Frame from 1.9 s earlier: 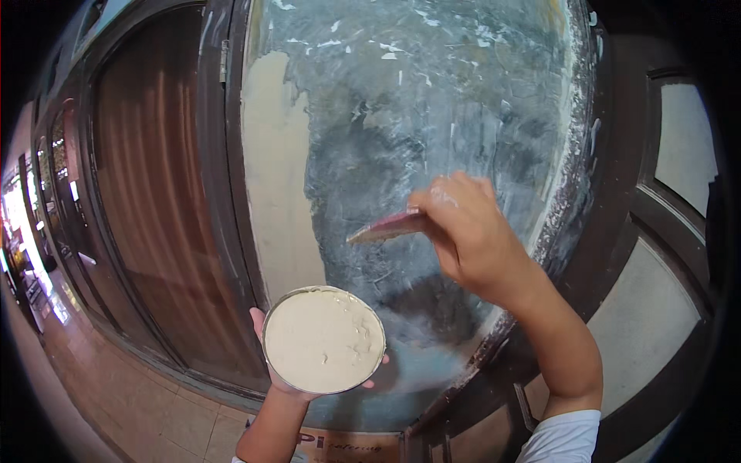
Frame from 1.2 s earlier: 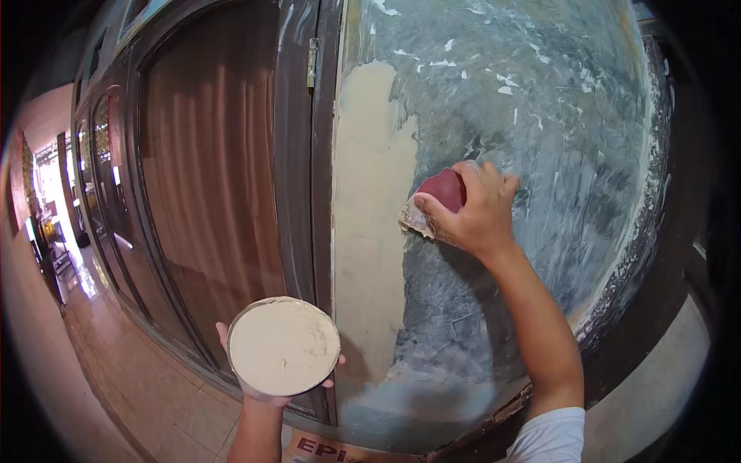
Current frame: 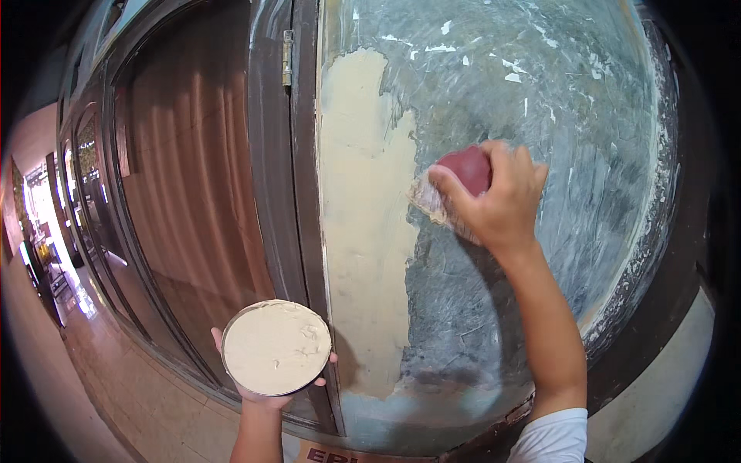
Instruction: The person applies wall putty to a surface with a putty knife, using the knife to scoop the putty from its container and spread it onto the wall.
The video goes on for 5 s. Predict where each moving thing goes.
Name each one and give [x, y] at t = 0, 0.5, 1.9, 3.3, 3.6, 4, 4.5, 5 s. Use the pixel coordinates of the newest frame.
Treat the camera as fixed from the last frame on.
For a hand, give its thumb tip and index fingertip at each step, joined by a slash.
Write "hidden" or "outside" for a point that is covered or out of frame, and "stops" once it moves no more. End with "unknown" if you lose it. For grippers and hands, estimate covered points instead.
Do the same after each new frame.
round container of putty: [277, 348] [276, 362] [369, 367] [301, 353] [289, 353] [274, 364] [275, 384] [352, 388]
red putty knife: [455, 189] [429, 215] [481, 318] [445, 190] [448, 178] [472, 142] [484, 125] [472, 337]
left hand: [211, 329]/[284, 304] [209, 342]/[281, 314] [282, 335]/[386, 311] [225, 328]/[308, 301] [216, 332]/[295, 302] [206, 346]/[279, 315] [204, 367]/[280, 337] [255, 371]/[361, 335]
right hand: [430, 188]/[470, 163] [418, 195]/[458, 170] [491, 363]/[474, 359] [437, 175]/[464, 142] [432, 173]/[462, 141] [449, 138]/[482, 116] [487, 93]/[511, 90] [496, 365]/[473, 363]

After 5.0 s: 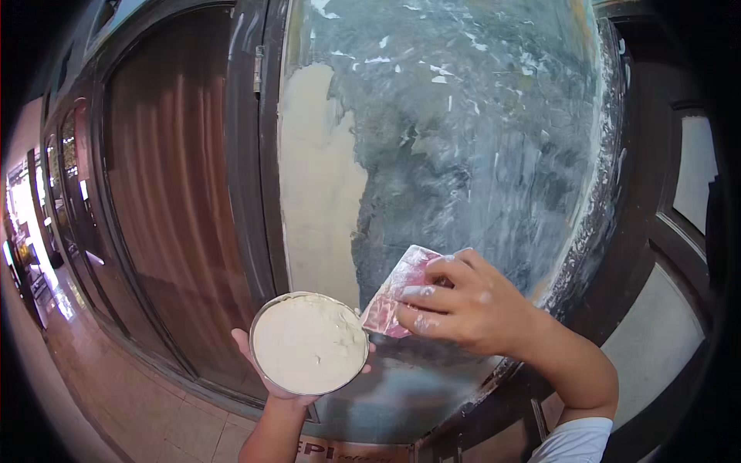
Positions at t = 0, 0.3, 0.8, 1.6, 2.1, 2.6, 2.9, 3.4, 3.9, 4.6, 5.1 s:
round container of putty: [309, 344] [342, 344] [370, 352] [330, 336] [261, 335] [258, 335] [251, 342] [246, 342] [237, 350] [225, 356] [221, 361]
red putty knife: [404, 291] [444, 322] [457, 338] [399, 192] [392, 134] [389, 138] [389, 138] [417, 103] [392, 161] [389, 164] [416, 108]
left hand: [227, 329]/[316, 296] [260, 331]/[336, 295] [296, 338]/[368, 309] [255, 320]/[340, 291] [201, 325]/[267, 292] [199, 324]/[263, 293] [194, 332]/[254, 299] [189, 332]/[243, 301] [181, 341]/[235, 307] [170, 350]/[224, 313] [168, 357]/[215, 320]
right hand: [429, 317]/[406, 313] [466, 356]/[442, 351] [481, 370]/[458, 363] [393, 187]/[415, 158] [376, 131]/[403, 101] [374, 130]/[401, 99] [374, 126]/[404, 97] [392, 98]/[425, 82] [376, 141]/[411, 113] [374, 146]/[407, 119] [395, 93]/[435, 87]

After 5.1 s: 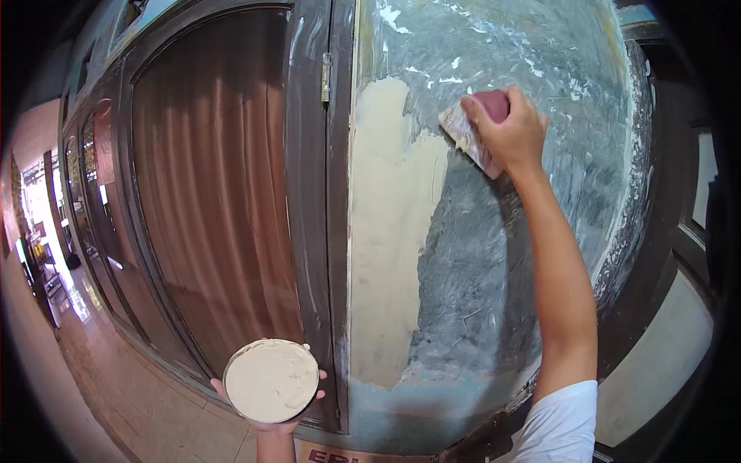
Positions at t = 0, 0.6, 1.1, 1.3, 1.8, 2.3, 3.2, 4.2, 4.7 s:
round container of putty: [271, 381] [272, 384] [289, 391] [285, 403] [281, 398] [276, 393] [277, 391] [424, 413] [424, 423]
red putty knife: [475, 127] [456, 171] [481, 128] [439, 210] [493, 133] [467, 173] [445, 223] [476, 351] [473, 369]
left hand: [210, 377]/[265, 338] [210, 382]/[268, 342] [220, 391]/[292, 349] [221, 398]/[282, 359] [215, 394]/[275, 356] [212, 387]/[271, 348] [215, 386]/[274, 347] [355, 392]/[439, 371] [366, 397]/[443, 388]
right hand: [458, 112]/[490, 108] [444, 162]/[473, 145] [464, 115]/[495, 111] [431, 184]/[459, 163] [479, 117]/[508, 121] [467, 144]/[496, 140] [430, 210]/[457, 188] [458, 334]/[473, 330] [462, 345]/[461, 358]

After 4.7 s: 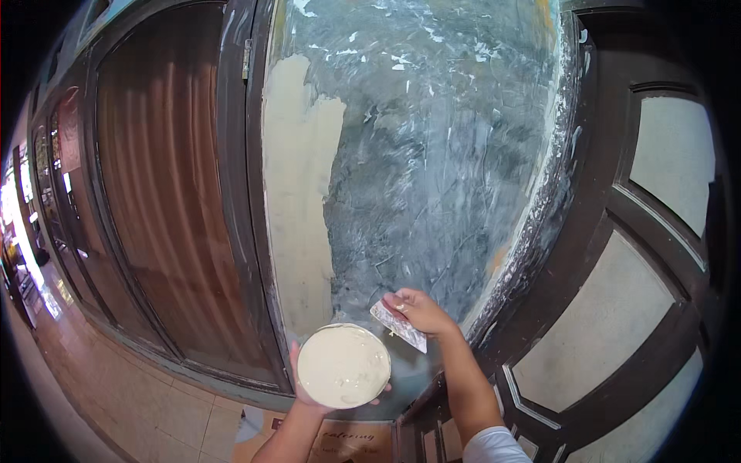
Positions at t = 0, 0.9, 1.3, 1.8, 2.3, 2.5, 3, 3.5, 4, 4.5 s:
round container of putty: [344, 366] [317, 349] [320, 353] [325, 354] [334, 359] [340, 370] [263, 389] [252, 389] [252, 387] [267, 378]
red putty knife: [397, 319] [394, 330] [391, 324] [387, 313] [386, 308] [383, 308] [352, 300] [349, 299] [350, 279] [345, 285]
left hand: [289, 337]/[359, 331] [262, 326]/[332, 317] [260, 327]/[336, 321] [267, 325]/[339, 319] [275, 327]/[344, 323] [284, 338]/[341, 335] [212, 372]/[266, 353] [203, 374]/[255, 355] [203, 371]/[248, 352] [219, 360]/[271, 345]
right hand: [384, 295]/[386, 308] [410, 341]/[403, 332] [405, 350]/[384, 343] [395, 357]/[381, 344] [394, 349]/[379, 336] [393, 339]/[380, 325] [361, 299]/[361, 292] [359, 292]/[359, 286] [357, 281]/[358, 274] [342, 291]/[353, 279]

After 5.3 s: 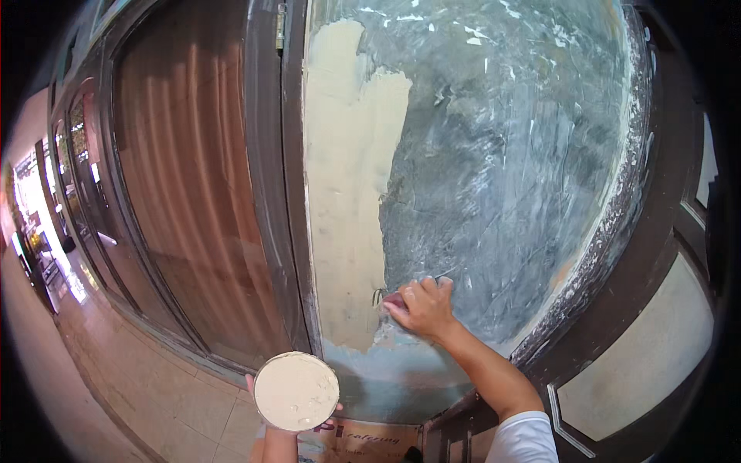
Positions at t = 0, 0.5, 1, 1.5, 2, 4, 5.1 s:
round container of putty: [296, 391] [310, 379] [323, 362] [334, 371] [301, 394] [272, 392] [270, 397]
red putty knife: [394, 302] [409, 287] [412, 327] [407, 337] [399, 310] [391, 307] [400, 282]
left hand: [246, 370]/[304, 356] [254, 357]/[320, 344] [258, 332]/[341, 320] [267, 339]/[351, 329] [245, 370]/[312, 357] [217, 374]/[277, 354] [213, 381]/[273, 359]
right hand: [389, 302]/[405, 291] [400, 286]/[419, 273] [419, 362]/[403, 361] [418, 369]/[398, 365] [406, 306]/[411, 296] [394, 293]/[405, 283] [392, 283]/[405, 274]

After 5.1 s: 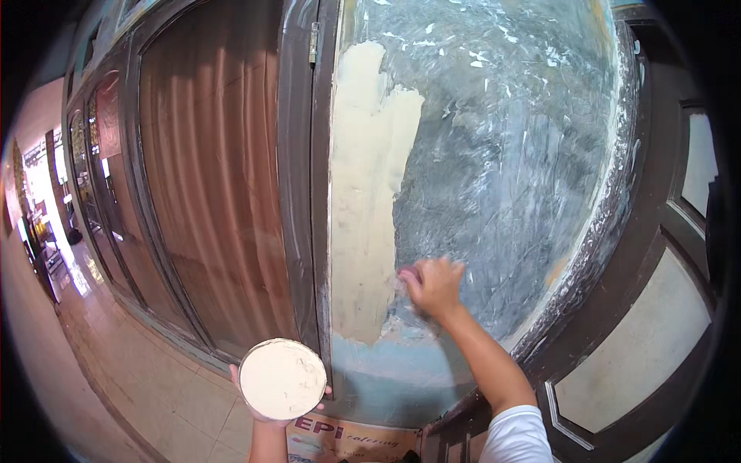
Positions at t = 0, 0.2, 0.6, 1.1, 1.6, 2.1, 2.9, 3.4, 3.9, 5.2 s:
round container of putty: [282, 380] [283, 381] [285, 381] [284, 382] [316, 368] [347, 370] [353, 359] [358, 360] [357, 363] [344, 416]
red putty knife: [409, 278] [413, 276] [398, 305] [420, 263] [413, 286] [411, 348] [419, 355] [419, 358] [412, 362] [402, 351]
left hand: [227, 363]/[289, 343] [228, 364]/[290, 344] [230, 364]/[293, 345] [230, 364]/[294, 345] [262, 348]/[323, 332] [305, 342]/[365, 341] [308, 334]/[368, 333] [315, 331]/[376, 335] [316, 335]/[376, 339] [295, 397]/[345, 388]
right hand: [402, 279]/[414, 271] [413, 272]/[427, 264] [401, 294]/[412, 285] [414, 266]/[427, 260] [408, 267]/[423, 258] [401, 333]/[401, 333] [436, 367]/[429, 359] [434, 376]/[421, 369] [427, 381]/[413, 373] [412, 356]/[410, 351]

